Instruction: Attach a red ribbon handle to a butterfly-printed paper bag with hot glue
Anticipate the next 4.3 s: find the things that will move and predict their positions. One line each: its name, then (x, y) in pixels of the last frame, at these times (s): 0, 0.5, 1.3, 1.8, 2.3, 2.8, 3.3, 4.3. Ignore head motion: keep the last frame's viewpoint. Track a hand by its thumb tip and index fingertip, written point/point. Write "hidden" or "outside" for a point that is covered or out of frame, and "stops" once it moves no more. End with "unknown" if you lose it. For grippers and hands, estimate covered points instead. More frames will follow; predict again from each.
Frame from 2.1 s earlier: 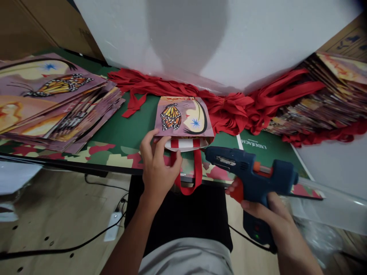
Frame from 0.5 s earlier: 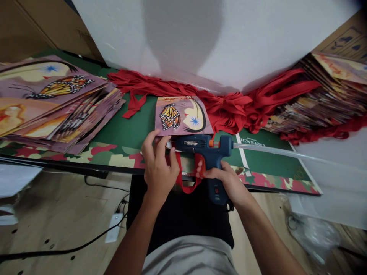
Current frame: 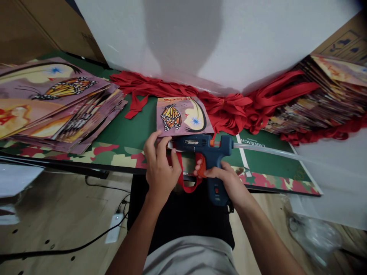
blue hot glue gun: (211, 154) (208, 156) (211, 154) (224, 152) (221, 152) (228, 151) (236, 155) (216, 153)
butterfly-printed paper bag with red handle: (183, 119) (185, 118) (185, 119) (184, 120) (181, 120) (176, 121) (177, 121) (187, 119)
right hand: (204, 171)/(201, 164) (199, 173)/(195, 166) (203, 172)/(205, 171) (215, 172)/(219, 173) (215, 172)/(226, 175) (219, 172)/(224, 173) (225, 173)/(224, 167) (215, 173)/(216, 167)

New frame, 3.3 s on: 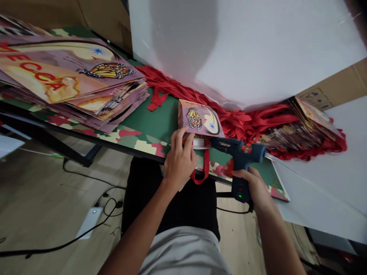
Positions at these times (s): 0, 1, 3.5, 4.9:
blue hot glue gun: (241, 157) (224, 153) (291, 144) (280, 150)
right hand: (231, 170)/(228, 166) (224, 168)/(222, 165) (301, 158)/(292, 155) (288, 165)/(281, 159)

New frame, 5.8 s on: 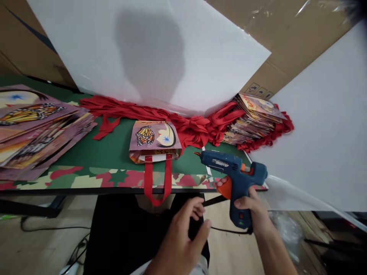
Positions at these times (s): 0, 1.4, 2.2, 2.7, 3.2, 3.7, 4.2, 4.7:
blue hot glue gun: (238, 177) (212, 194) (221, 187) (225, 175) (214, 175) (179, 167) (177, 166) (177, 164)
left hand: (206, 218)/(205, 203) (220, 237)/(213, 213) (231, 229)/(229, 221) (148, 154)/(136, 133) (149, 164)/(144, 141) (149, 167)/(142, 143) (144, 165)/(142, 144) (148, 165)/(142, 145)
right hand: (233, 202)/(226, 185) (287, 221)/(269, 215) (212, 213)/(210, 204) (221, 195)/(221, 188) (208, 197)/(213, 194) (171, 176)/(171, 177) stops

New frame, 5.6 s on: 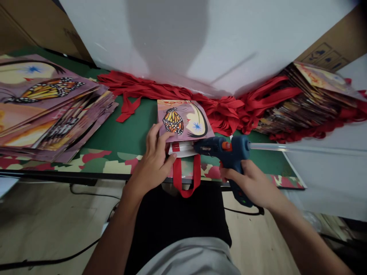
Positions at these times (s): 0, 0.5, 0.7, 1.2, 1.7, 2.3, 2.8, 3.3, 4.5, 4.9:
blue hot glue gun: (229, 153) (228, 149) (227, 148) (228, 154) (223, 151) (246, 163) (227, 161) (217, 158) (219, 149) (248, 165)
right hand: (221, 169)/(226, 176) (219, 168)/(233, 177) (219, 166)/(230, 177) (216, 169)/(217, 168) (218, 170)/(220, 171) (241, 175)/(233, 169) (222, 177)/(217, 172) (211, 173)/(208, 172) (220, 170)/(230, 172) (246, 179)/(238, 173)

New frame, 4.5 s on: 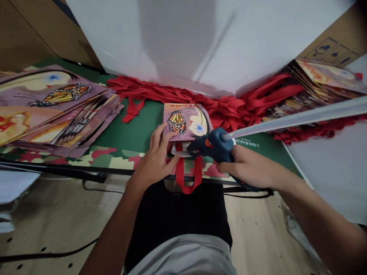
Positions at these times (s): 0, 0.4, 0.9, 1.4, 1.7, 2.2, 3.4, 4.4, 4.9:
blue hot glue gun: (216, 147) (246, 163) (252, 175) (269, 167) (256, 154) (248, 151) stops
left hand: (177, 153)/(178, 135) (177, 153)/(178, 135) (177, 152)/(177, 134) (177, 152)/(177, 134) (178, 153)/(176, 135) (177, 152)/(176, 135) (181, 156)/(180, 144) stops
right hand: (216, 167)/(226, 169) (243, 177)/(236, 171) (251, 186)/(241, 179) (266, 173)/(260, 168) (256, 152)/(250, 156) (239, 163)/(234, 165) (187, 156)/(192, 144) (190, 157)/(189, 145) (190, 157)/(193, 144)

